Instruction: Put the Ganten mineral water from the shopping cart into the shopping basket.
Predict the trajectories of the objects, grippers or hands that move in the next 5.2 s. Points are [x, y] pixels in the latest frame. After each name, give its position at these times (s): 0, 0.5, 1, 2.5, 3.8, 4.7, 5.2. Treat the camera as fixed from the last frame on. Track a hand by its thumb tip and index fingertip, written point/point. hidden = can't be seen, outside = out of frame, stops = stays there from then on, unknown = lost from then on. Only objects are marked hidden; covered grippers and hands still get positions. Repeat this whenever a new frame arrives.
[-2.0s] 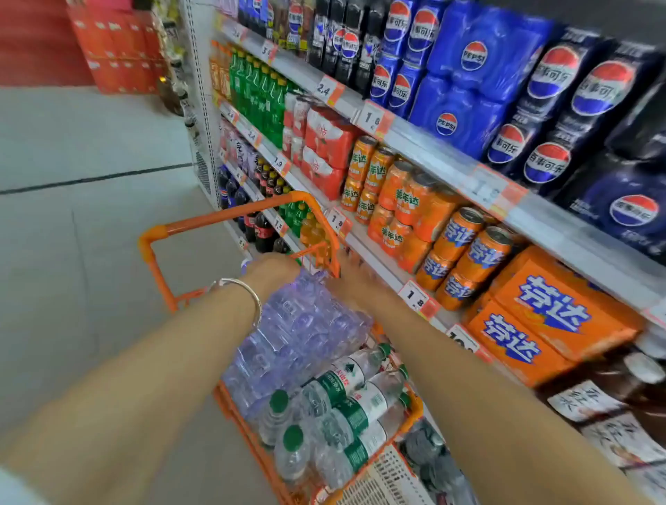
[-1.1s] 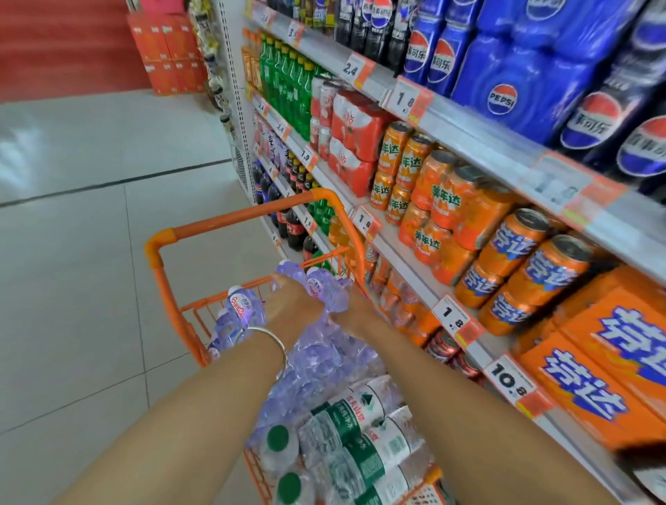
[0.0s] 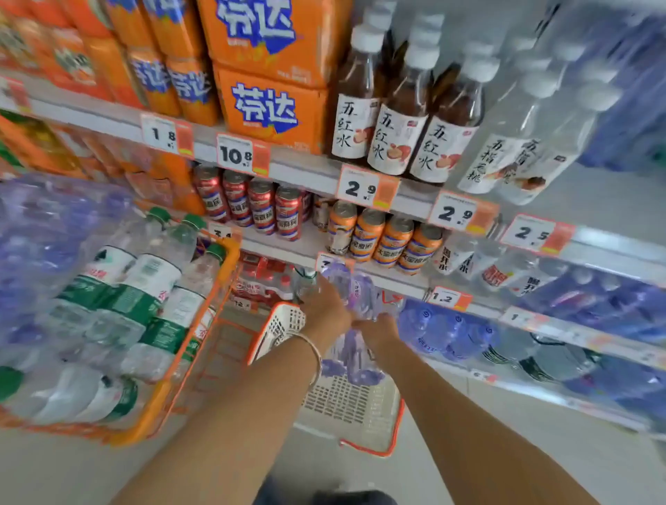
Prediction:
purple Ganten water bottle: [334, 318] [305, 366] [291, 370] [282, 370] stops
purple Ganten water bottle: [362, 328] [319, 370] [302, 373] stops
purple Ganten water bottle: hidden hidden hidden outside outside [347, 361] [321, 379]
purple Ganten water bottle: hidden hidden hidden outside [74, 182] [367, 375] [336, 387]
left hand: [351, 309]/[315, 274] [315, 364]/[299, 337] [295, 360]/[290, 352] outside [35, 180]/outside [358, 364]/[339, 323] [329, 378]/[314, 346]
right hand: [351, 327]/[363, 322] [308, 366]/[325, 365] [296, 377]/[309, 370] outside [41, 162]/[87, 172] [362, 361]/[392, 362] [331, 377]/[354, 373]

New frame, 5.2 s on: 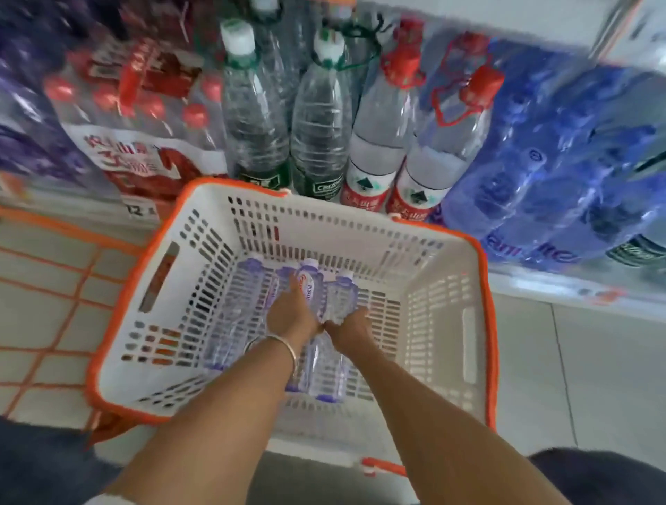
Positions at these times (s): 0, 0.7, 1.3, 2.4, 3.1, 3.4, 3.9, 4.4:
purple Ganten water bottle: [336, 338] [321, 336] [325, 327] stops
left hand: [321, 323]/[287, 269] [306, 325]/[284, 280] [286, 206]/[225, 170] unknown
right hand: [325, 320]/[367, 311] [312, 324]/[352, 308] [319, 238]/[352, 219] unknown

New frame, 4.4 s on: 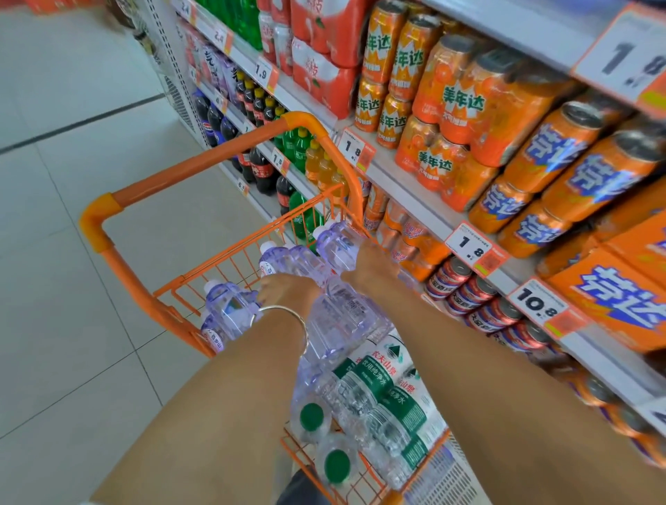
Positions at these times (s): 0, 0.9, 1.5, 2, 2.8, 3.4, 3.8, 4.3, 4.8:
purple Ganten water bottle: [299, 294] [536, 429] outside outside [445, 493] stops
purple Ganten water bottle: [359, 273] [594, 467] outside outside outside stops
left hand: [313, 277]/[271, 284] [585, 437]/[498, 385] outside/[516, 481] outside/[461, 472] [448, 498]/[444, 472] [476, 495]/[468, 463] [534, 501]/[516, 461] [568, 437]/[522, 402] [313, 291]/[289, 287]
right hand: [340, 276]/[367, 246] [579, 448]/[594, 442] outside outside outside [480, 504]/[494, 500] outside/[558, 494] [610, 454]/[623, 408] [367, 298]/[381, 253]

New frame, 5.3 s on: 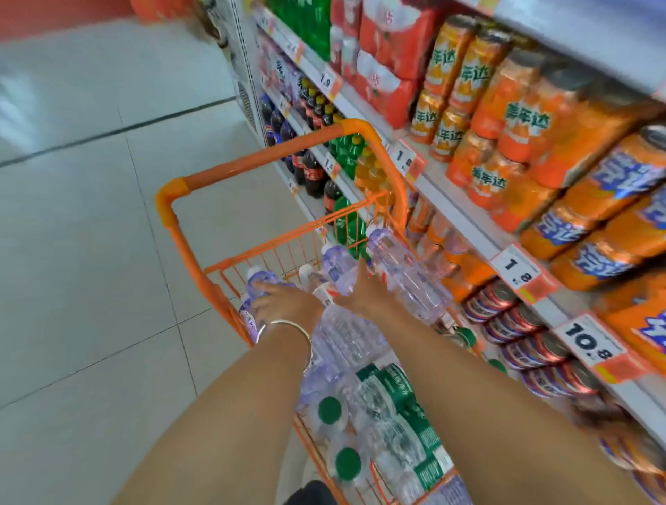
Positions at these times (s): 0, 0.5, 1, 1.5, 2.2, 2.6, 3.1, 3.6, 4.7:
purple Ganten water bottle: [286, 321] [333, 302] [534, 375] outside [441, 480] [421, 459] [423, 458] hidden hidden
purple Ganten water bottle: [356, 292] [378, 285] [574, 414] outside outside [430, 486] [431, 482] hidden hidden
left hand: [311, 308]/[247, 283] [333, 302]/[287, 261] [566, 387]/[507, 296] outside/[551, 458] [447, 495]/[456, 450] [421, 472]/[434, 434] [424, 478]/[429, 436] [504, 501]/[487, 460] [356, 272]/[334, 263]
right hand: [325, 293]/[362, 256] [364, 295]/[397, 264] [564, 413]/[578, 396] outside outside [426, 482]/[439, 492] [426, 478]/[445, 490] outside [388, 279]/[424, 235]

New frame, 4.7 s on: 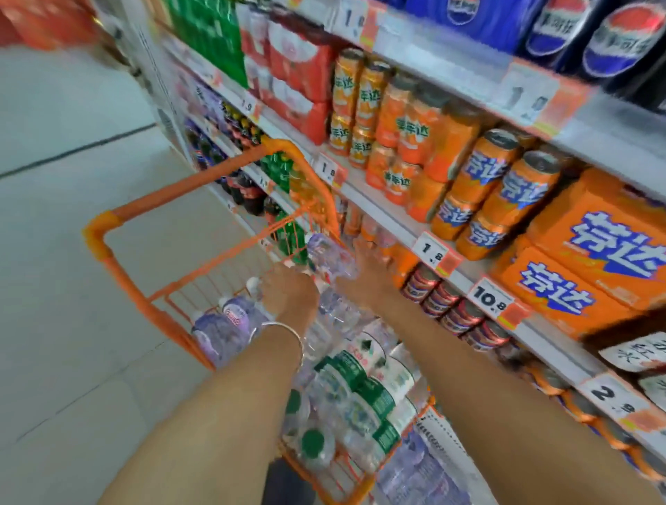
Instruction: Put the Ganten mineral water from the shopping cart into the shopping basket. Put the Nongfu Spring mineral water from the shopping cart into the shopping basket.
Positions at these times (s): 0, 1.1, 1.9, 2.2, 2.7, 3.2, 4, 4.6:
purple Ganten water bottle: [255, 328] [264, 334] [401, 316] [488, 399] outside [436, 491] [420, 486] hidden
purple Ganten water bottle: [338, 262] [341, 273] [441, 309] [531, 411] outside outside outside hidden
left hand: [298, 275]/[277, 271] [264, 312]/[222, 317] [429, 301]/[395, 293] [528, 405]/[496, 373] outside/[484, 462] [453, 499]/[447, 460] [433, 489]/[425, 459] outside/[495, 459]
right hand: [326, 277]/[352, 235] [333, 285]/[343, 251] [421, 313]/[460, 295] [503, 403]/[548, 398] outside outside [426, 502]/[450, 501] outside

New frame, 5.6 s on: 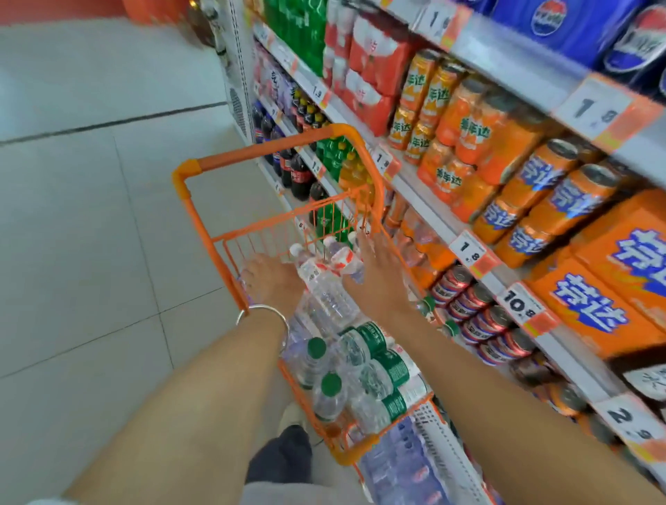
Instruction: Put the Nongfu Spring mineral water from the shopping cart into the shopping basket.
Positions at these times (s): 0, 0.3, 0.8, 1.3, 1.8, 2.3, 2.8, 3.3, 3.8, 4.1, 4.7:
purple Ganten water bottle: [267, 300] [267, 300] [274, 298] [286, 292] [289, 282] [404, 289] [538, 475] outside outside outside outside
clear Nongfu Spring bottle with red-white label: [326, 288] [326, 288] [326, 288] [321, 284] [331, 271] [454, 308] outside outside outside outside outside
left hand: [286, 266]/[250, 261] [287, 296]/[254, 297] [298, 290]/[282, 292] [298, 289]/[290, 290] [309, 290]/[283, 276] [429, 294]/[385, 265] outside/[516, 435] outside outside/[438, 497] outside/[430, 491] outside/[427, 493]
right hand: [342, 275]/[362, 230] [322, 264]/[338, 225] [322, 287]/[335, 247] [310, 292]/[327, 255] [311, 282]/[346, 257] [424, 312]/[469, 295] [548, 493]/outside outside outside outside outside

